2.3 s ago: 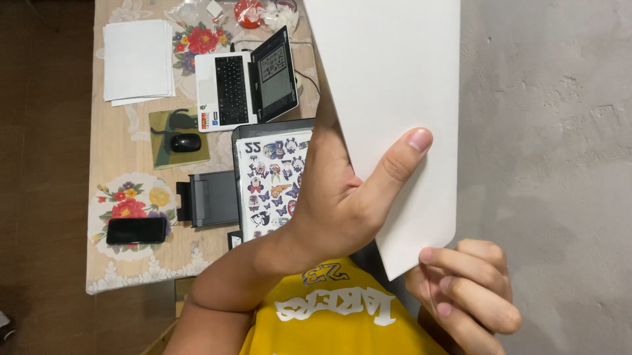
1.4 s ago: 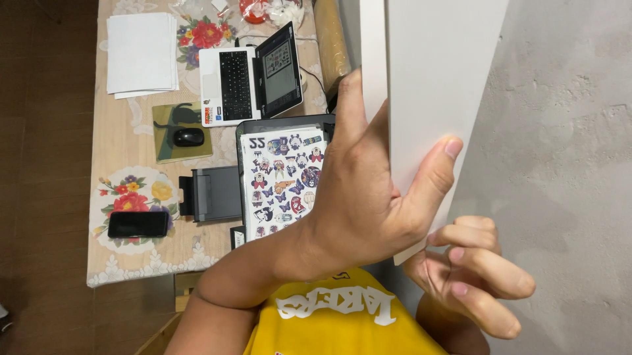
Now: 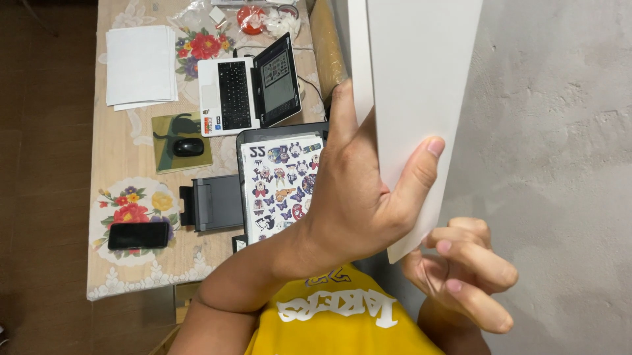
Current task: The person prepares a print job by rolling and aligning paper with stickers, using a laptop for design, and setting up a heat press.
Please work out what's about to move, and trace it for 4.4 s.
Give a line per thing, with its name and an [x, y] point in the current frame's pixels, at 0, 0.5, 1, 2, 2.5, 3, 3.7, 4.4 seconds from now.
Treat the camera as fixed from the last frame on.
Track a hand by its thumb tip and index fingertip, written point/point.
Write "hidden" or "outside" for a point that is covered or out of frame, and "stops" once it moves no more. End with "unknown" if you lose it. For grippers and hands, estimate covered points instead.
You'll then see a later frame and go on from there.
stack of white paper sheets: [415, 94] [251, 64] [271, 78] [362, 159] [377, 152] [338, 166] [371, 196] [379, 200]
left hand: [430, 144]/[420, 99] [299, 105]/[292, 83] [294, 154]/[284, 107] [346, 211]/[336, 156] [332, 170]/[313, 150] [365, 217]/[347, 181] [353, 201]/[337, 180] [342, 195]/[338, 177]
right hand: [420, 229]/[461, 292] [379, 289]/[383, 292] [380, 294]/[377, 303] [366, 244]/[341, 194] [344, 214]/[364, 182] [328, 231]/[341, 193] [332, 220]/[367, 185] [337, 215]/[361, 184]

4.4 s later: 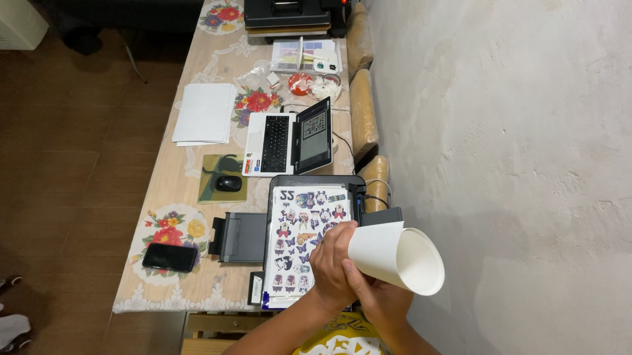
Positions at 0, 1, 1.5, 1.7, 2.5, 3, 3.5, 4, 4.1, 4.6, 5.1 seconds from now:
stack of white paper sheets: [390, 256] [397, 276] [414, 273] [417, 263] [412, 281] [382, 249] [346, 260] [335, 247] [332, 252] stops
left hand: [355, 247]/[353, 229] [366, 255]/[363, 235] [383, 255]/[373, 239] [382, 253]/[377, 238] [389, 267]/[383, 252] [349, 247]/[350, 228] [319, 269]/[331, 252] [310, 252]/[318, 232] [304, 268]/[317, 245] stops
right hand: [349, 266]/[375, 238] [348, 275]/[374, 241] [380, 264]/[416, 244] [389, 258]/[419, 238] [376, 277]/[402, 268] [379, 280]/[439, 228] [371, 270]/[365, 260] [362, 257]/[355, 245] [358, 256]/[351, 242] [359, 252]/[352, 244] [354, 244]/[343, 213]

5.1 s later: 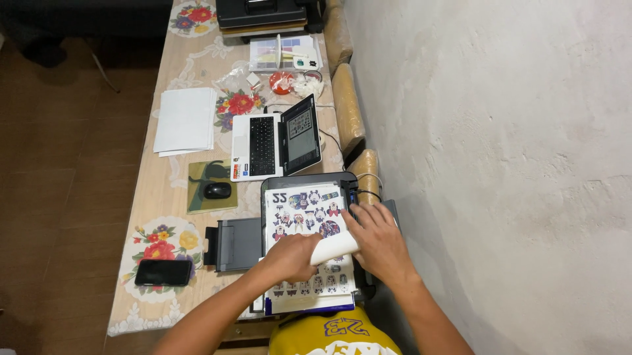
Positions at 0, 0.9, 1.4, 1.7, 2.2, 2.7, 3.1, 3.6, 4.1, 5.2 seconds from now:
stack of white paper sheets: [332, 248] [318, 249] [314, 267] [318, 253] [325, 251] [324, 240] [331, 245] [330, 254] [346, 246] [365, 246]
left hand: [310, 270]/[319, 245] [290, 261]/[302, 243] [309, 302]/[316, 279] [297, 277]/[305, 250] [301, 272]/[308, 248] [304, 262]/[309, 241] [315, 268]/[318, 245] [325, 287]/[322, 256] [344, 292]/[337, 243] [381, 270]/[342, 223]
right hand: [355, 243]/[342, 212] [354, 234]/[350, 238] [335, 229]/[346, 239] [337, 229]/[351, 234] [342, 220]/[359, 232] [361, 209]/[356, 198] [369, 210]/[370, 214] [359, 211]/[358, 212] [389, 228]/[387, 165] [379, 196]/[382, 186]

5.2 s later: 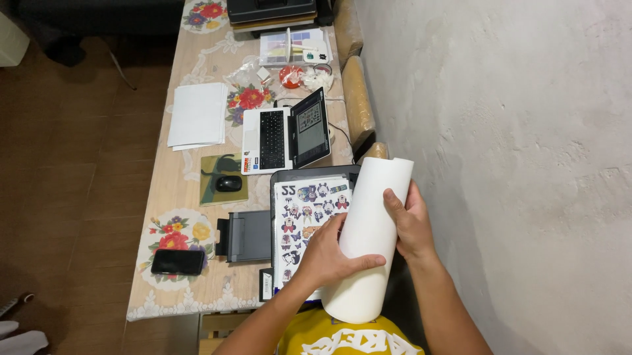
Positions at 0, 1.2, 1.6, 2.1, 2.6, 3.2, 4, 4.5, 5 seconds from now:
stack of white paper sheets: [369, 237] [326, 181] [354, 199] [328, 205] [317, 228] [314, 212] [315, 266] [355, 246] [357, 209]
left hand: [385, 260]/[347, 214] [345, 212]/[319, 186] [366, 231]/[334, 192] [357, 245]/[330, 204] [351, 261]/[297, 190] [333, 242]/[320, 187] [308, 199]/[336, 193] [390, 259]/[330, 199] [391, 246]/[345, 206]
right hand: [384, 187]/[388, 177] [370, 232]/[379, 207] [373, 246]/[368, 210] [383, 254]/[382, 206] [417, 231]/[416, 198] [420, 238]/[418, 217] [416, 216]/[413, 182] [411, 209]/[399, 188] [416, 229]/[384, 209]

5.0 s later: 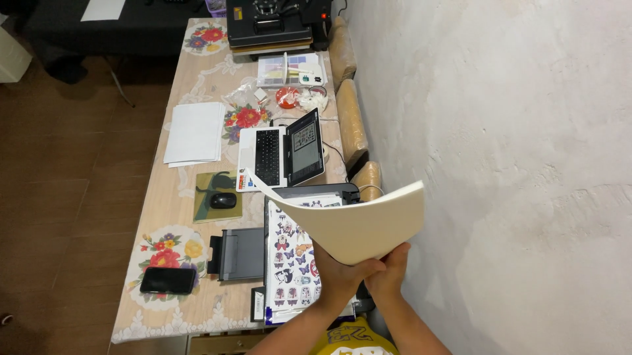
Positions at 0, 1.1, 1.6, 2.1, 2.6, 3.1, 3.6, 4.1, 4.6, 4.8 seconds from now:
stack of white paper sheets: [351, 225] [360, 204] [367, 218] [419, 205] [422, 223] [411, 219] [402, 227] [416, 219] [424, 217] [426, 214]
left hand: [383, 261]/[339, 221] [380, 258]/[351, 232] [356, 239]/[340, 212] [376, 214]/[355, 168] [385, 199]/[396, 186] [384, 195]/[390, 192] [375, 201]/[379, 199] [380, 189]/[382, 184] [359, 187]/[355, 184] [361, 190]/[357, 183]
right hand: [408, 245]/[377, 225] [410, 233]/[394, 215] [396, 244]/[399, 224] [400, 240]/[415, 233] [406, 246]/[407, 267] [391, 239]/[392, 256] [383, 250]/[389, 257] [401, 247]/[403, 261] [406, 251]/[407, 258] [406, 249]/[410, 254]

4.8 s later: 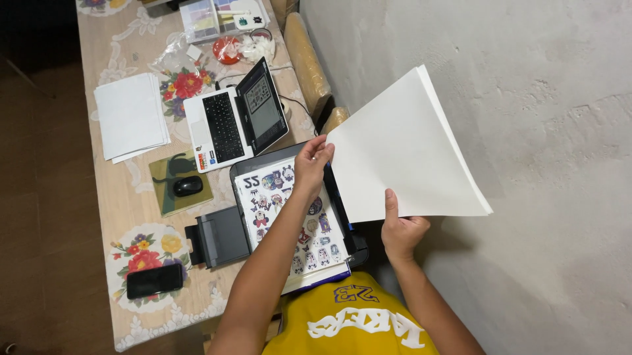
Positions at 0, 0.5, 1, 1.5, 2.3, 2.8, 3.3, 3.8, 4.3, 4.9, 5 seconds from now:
stack of white paper sheets: [403, 156] [401, 152] [399, 160] [390, 169] [382, 175] [372, 180] stops
left hand: [331, 146]/[325, 138] [335, 149]/[324, 143] [337, 147]/[328, 129] [357, 153]/[359, 151] [344, 156]/[343, 155] [333, 157]/[337, 154] [324, 158]/[331, 156] [323, 159]/[330, 157] [322, 154]/[334, 144] [265, 256]/[267, 247] [262, 288]/[262, 276]
right hand: [389, 198]/[394, 202] [383, 199]/[390, 200] [382, 198]/[387, 202] [377, 199]/[381, 203] [367, 202]/[373, 209] [353, 218]/[368, 217] [353, 234]/[364, 215] [352, 233]/[364, 216] [349, 232]/[364, 215] [374, 238]/[381, 231] [377, 245]/[382, 241]

